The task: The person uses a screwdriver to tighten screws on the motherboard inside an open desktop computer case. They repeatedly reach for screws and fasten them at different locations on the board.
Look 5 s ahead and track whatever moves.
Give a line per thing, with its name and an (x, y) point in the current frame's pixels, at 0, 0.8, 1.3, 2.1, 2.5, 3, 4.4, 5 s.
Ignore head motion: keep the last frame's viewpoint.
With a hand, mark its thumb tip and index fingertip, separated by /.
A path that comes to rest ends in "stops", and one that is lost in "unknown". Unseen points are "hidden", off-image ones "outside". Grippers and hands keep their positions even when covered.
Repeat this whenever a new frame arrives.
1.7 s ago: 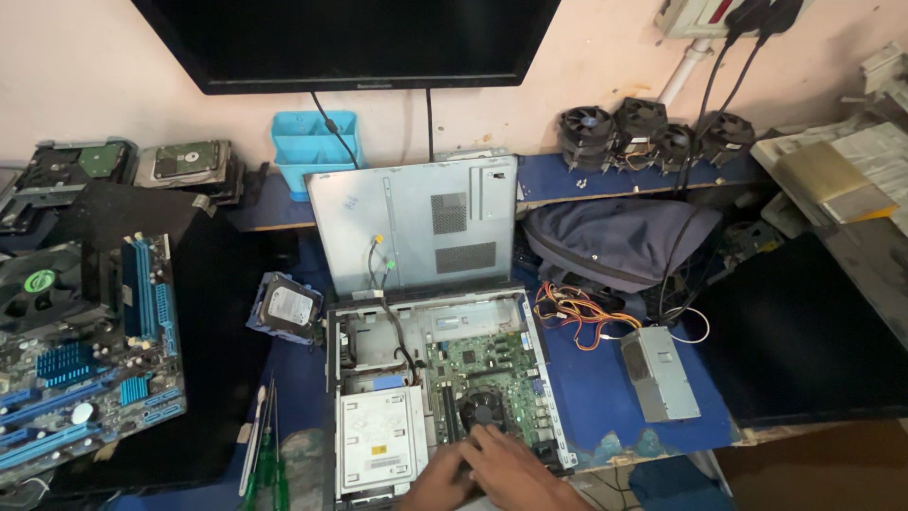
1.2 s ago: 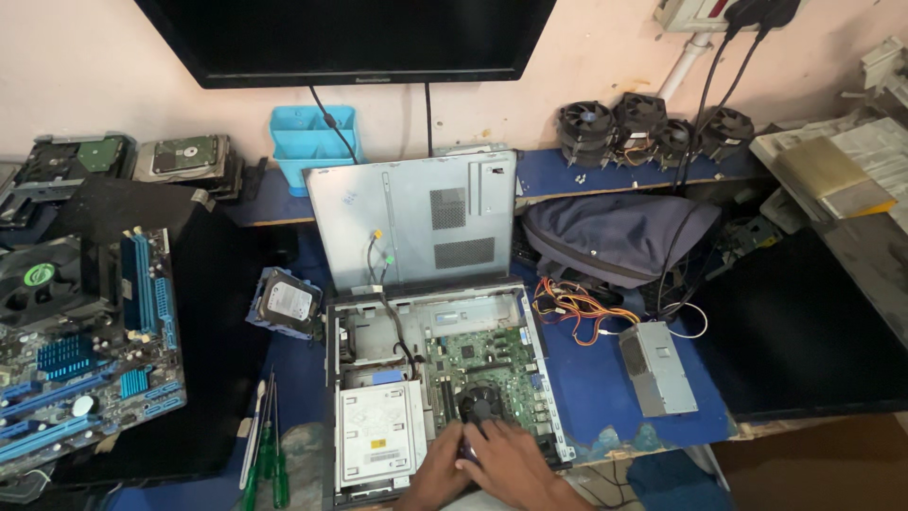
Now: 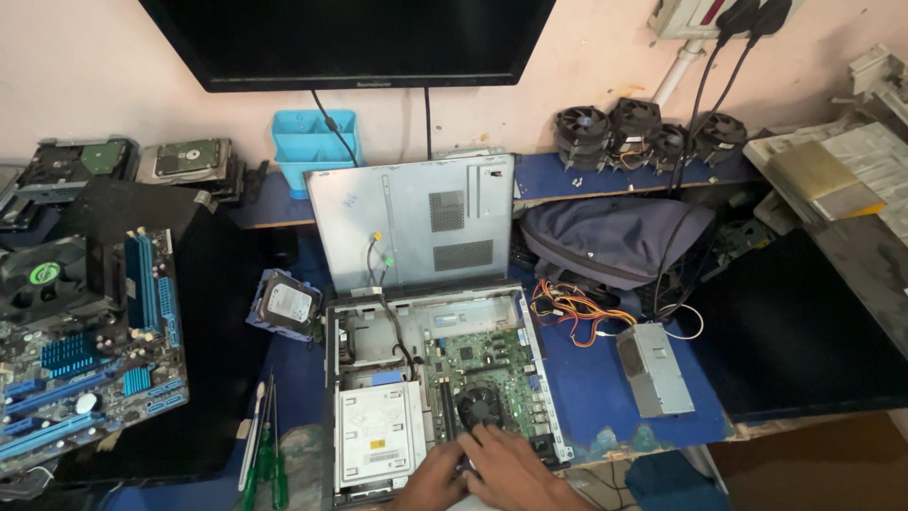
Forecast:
screwdriver with blue and red handle: (464, 463) (442, 445) (349, 350) (357, 386) (370, 460) (379, 483) (372, 487) (438, 367)
left hand: (467, 480)/(469, 452) (456, 454)/(457, 441) (371, 350)/(362, 333) (374, 386)/(367, 372) (383, 460)/(378, 452) (391, 480)/(383, 471) (388, 482)/(380, 470) (456, 380)/(448, 373)
right hand: (470, 479)/(469, 443) (502, 414)/(499, 415) (500, 373)/(497, 372) (511, 334)/(500, 326) (591, 227)/(591, 220) (601, 187)/(597, 180) (590, 178)/(586, 173) (578, 299)/(578, 296)

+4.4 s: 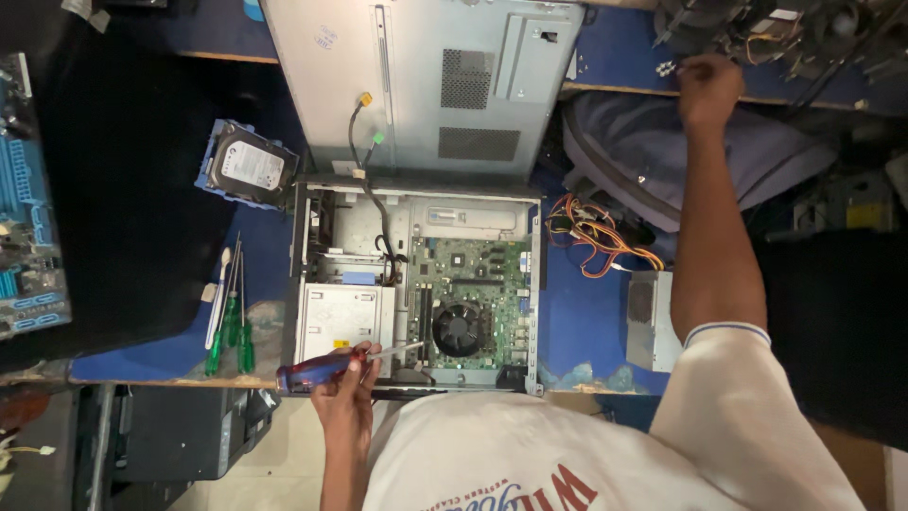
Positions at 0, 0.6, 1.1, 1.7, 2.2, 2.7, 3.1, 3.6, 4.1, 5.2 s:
screwdriver with blue and red handle: (340, 363) (428, 258) (513, 296) (572, 251) (534, 239) (531, 235) (528, 233) (528, 234) (527, 233) hidden
left hand: (356, 362)/(351, 349) (444, 275)/(438, 265) (502, 304)/(505, 279) (425, 281)/(422, 251) (410, 310)/(406, 281) (413, 312)/(409, 281) (413, 311)/(409, 282) (413, 312)/(409, 283) (410, 313)/(408, 284) (516, 244)/(518, 212)
right hand: (683, 57)/(681, 47) (605, 222)/(606, 219) (528, 304)/(546, 263) (565, 252)/(598, 238) (525, 248)/(539, 224) (528, 242)/(536, 217) (524, 241)/(533, 218) (523, 234)/(546, 210) (528, 242)/(530, 212) (501, 239)/(504, 216)

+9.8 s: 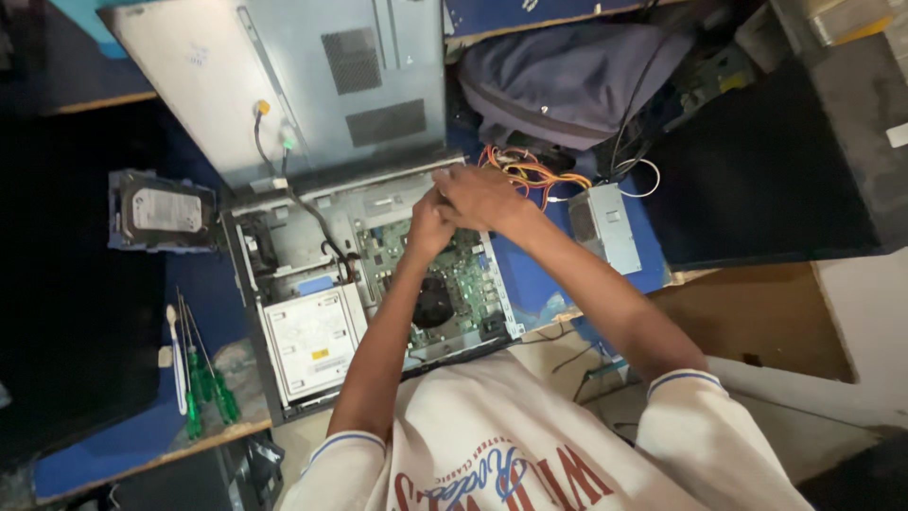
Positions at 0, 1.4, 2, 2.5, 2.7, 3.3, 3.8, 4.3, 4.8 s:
screwdriver with blue and red handle: hidden (444, 196) (462, 193) (638, 245) (641, 289) (612, 295) stops
left hand: (452, 209)/(453, 185) (456, 211)/(450, 192) (430, 224)/(428, 205) (459, 237)/(460, 222) (455, 239)/(460, 217) (450, 234)/(455, 217) (450, 234)/(460, 215) (456, 238)/(462, 217) (454, 229)/(453, 215)
right hand: (443, 211)/(442, 181) (442, 208)/(448, 179) (464, 191)/(474, 164) (672, 255)/(682, 250) (672, 301)/(677, 299) (643, 307)/(648, 305) (641, 309)/(645, 307) (644, 307)/(649, 304) (648, 310)/(652, 307)

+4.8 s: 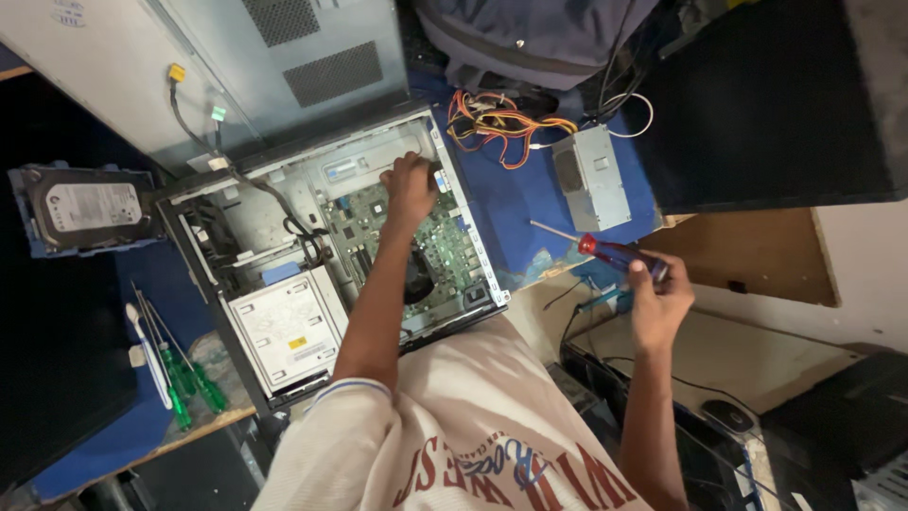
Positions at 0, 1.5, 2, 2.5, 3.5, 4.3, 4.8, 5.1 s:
screwdriver with blue and red handle: (602, 250) (431, 312) (391, 323) (389, 320) (487, 184) (472, 187) stops
left hand: (432, 181)/(429, 165) (409, 294)/(423, 306) (366, 318)/(384, 333) (362, 316)/(380, 331) (353, 315)/(341, 299) stops
right hand: (638, 261)/(642, 256) (450, 246)/(445, 241) unknown

